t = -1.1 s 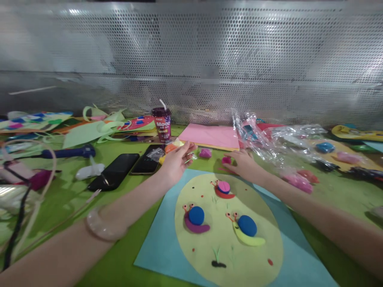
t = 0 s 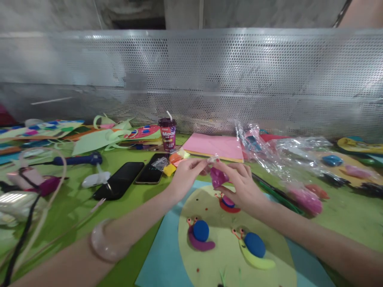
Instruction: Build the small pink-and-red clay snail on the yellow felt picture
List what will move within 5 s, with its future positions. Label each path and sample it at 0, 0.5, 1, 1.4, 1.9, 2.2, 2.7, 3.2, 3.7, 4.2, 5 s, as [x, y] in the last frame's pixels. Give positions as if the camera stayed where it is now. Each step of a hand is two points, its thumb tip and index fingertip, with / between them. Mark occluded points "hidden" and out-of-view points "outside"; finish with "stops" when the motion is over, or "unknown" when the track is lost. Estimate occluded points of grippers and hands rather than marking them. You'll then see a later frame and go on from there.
purple clay in a clear plastic bag: [217, 175] [223, 171] [216, 174] [221, 174] [220, 175] [219, 183] [217, 180] [220, 184] [216, 182] [218, 180] [216, 183]
left hand: [209, 160]/[211, 164] [212, 169]/[213, 172] [220, 184]/[216, 184] [224, 183]/[215, 187] [221, 181]/[215, 165] [224, 193]/[223, 173] [221, 186]/[220, 171] [226, 194]/[226, 176] [227, 196]/[221, 173] [223, 184]/[217, 183] [221, 181]/[212, 186]
right hand: [218, 183]/[216, 159] [229, 181]/[220, 164] [224, 184]/[217, 175] [227, 175]/[227, 182] [235, 171]/[237, 178] [232, 178]/[232, 184] [230, 179]/[223, 182] [229, 181]/[228, 193] [227, 180]/[226, 188] [227, 179]/[224, 182] [232, 175]/[225, 180]

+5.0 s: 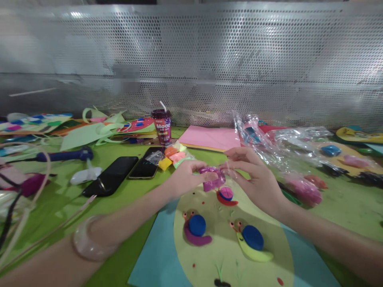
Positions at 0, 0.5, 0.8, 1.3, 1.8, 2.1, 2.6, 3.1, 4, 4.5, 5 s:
purple clay in a clear plastic bag: [212, 178] [212, 178] [211, 178] [212, 178] [212, 178] [211, 178] [212, 178] [213, 181] [210, 172] [221, 160] [218, 157]
small pinch of purple clay: hidden hidden hidden hidden hidden hidden hidden hidden hidden [199, 155] [217, 158]
left hand: [219, 175]/[210, 180] [219, 172]/[210, 179] [218, 172]/[210, 179] [218, 173]/[210, 179] [218, 174]/[209, 180] [219, 178]/[208, 181] [219, 177]/[212, 180] [220, 176]/[212, 184] [218, 169]/[211, 174] [201, 151]/[203, 149] [216, 162]/[214, 159]
right hand: [231, 168]/[223, 173] [229, 170]/[223, 171] [229, 170]/[225, 171] [228, 170]/[225, 173] [229, 172]/[222, 172] [227, 174]/[224, 176] [227, 173]/[223, 178] [226, 173]/[223, 179] [228, 164]/[227, 164] [233, 148]/[237, 156] [227, 160]/[220, 152]

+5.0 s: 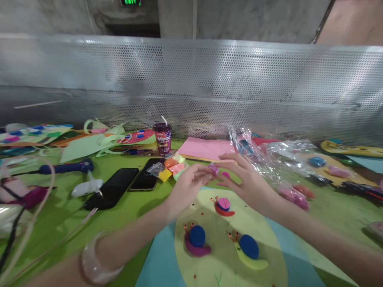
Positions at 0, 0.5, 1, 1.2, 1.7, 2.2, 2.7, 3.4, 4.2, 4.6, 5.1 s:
small pinch of purple clay: [214, 170] [224, 190] [223, 195] [225, 195] [223, 191] [222, 191] [224, 193] [222, 192] [222, 194] [222, 193] [223, 190]
left hand: [212, 174]/[211, 171] [225, 187]/[221, 193] [228, 196]/[225, 200] [229, 196]/[225, 201] [224, 189]/[223, 196] [225, 190]/[224, 195] [225, 192]/[224, 197] [224, 192]/[223, 197] [225, 192]/[225, 198] [224, 193]/[223, 198] [223, 189]/[222, 192]
right hand: [222, 172]/[216, 165] [232, 191]/[225, 187] [237, 193]/[227, 196] [237, 194]/[226, 198] [231, 192]/[227, 193] [228, 193]/[224, 190] [231, 193]/[227, 194] [231, 194]/[225, 192] [229, 194]/[225, 193] [228, 194]/[224, 193] [228, 190]/[225, 191]

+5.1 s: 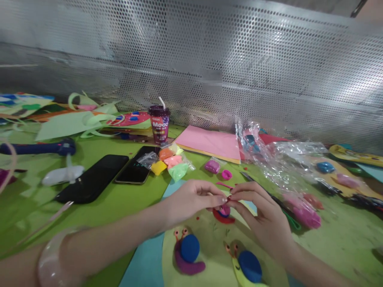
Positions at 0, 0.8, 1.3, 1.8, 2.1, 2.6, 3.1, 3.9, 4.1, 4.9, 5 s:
small pinch of purple clay: [228, 199] [214, 188] [213, 192] [214, 193] [214, 193] [214, 193] [214, 193] [217, 191] stops
left hand: [227, 199]/[226, 201] [218, 187]/[214, 190] [215, 192]/[215, 196] [214, 193]/[214, 195] [214, 193]/[214, 195] [215, 193]/[215, 196] [215, 194]/[215, 196] [218, 191]/[217, 194] [218, 192]/[217, 195] stops
right hand: [234, 200]/[231, 202] [215, 243]/[210, 247] [193, 265]/[192, 263] [203, 264]/[181, 263] [190, 264]/[172, 255] [192, 270]/[172, 258] [191, 270]/[176, 256] [222, 197]/[219, 193] stops

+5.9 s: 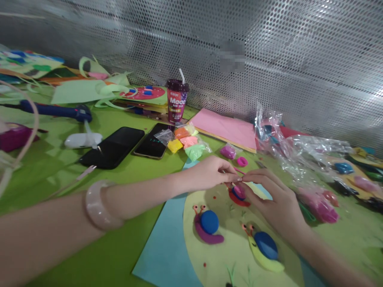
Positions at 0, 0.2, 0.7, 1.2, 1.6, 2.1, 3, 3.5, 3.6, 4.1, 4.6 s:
right hand: [244, 184]/[244, 183] [245, 184]/[244, 184] [246, 183]/[243, 183] [245, 184]/[242, 182] [245, 184]/[244, 185] [244, 184]/[242, 183] [244, 186]/[243, 185] [245, 194]/[242, 194] [241, 208]/[236, 211] [217, 239]/[206, 236] [212, 233]/[203, 240]

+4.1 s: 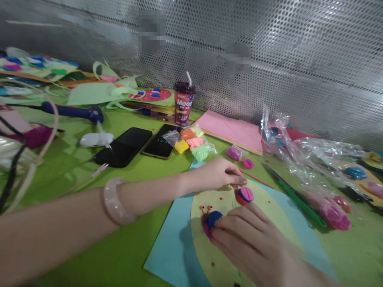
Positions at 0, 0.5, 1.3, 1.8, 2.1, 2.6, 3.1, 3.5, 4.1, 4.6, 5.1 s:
right hand: [226, 239]/[214, 237] [221, 234]/[211, 240] [217, 244]/[208, 236] [221, 243]/[208, 238] [224, 238]/[207, 229] [227, 237]/[211, 228] [255, 186]/[250, 181] [256, 186]/[253, 189] [257, 184]/[252, 185] stops

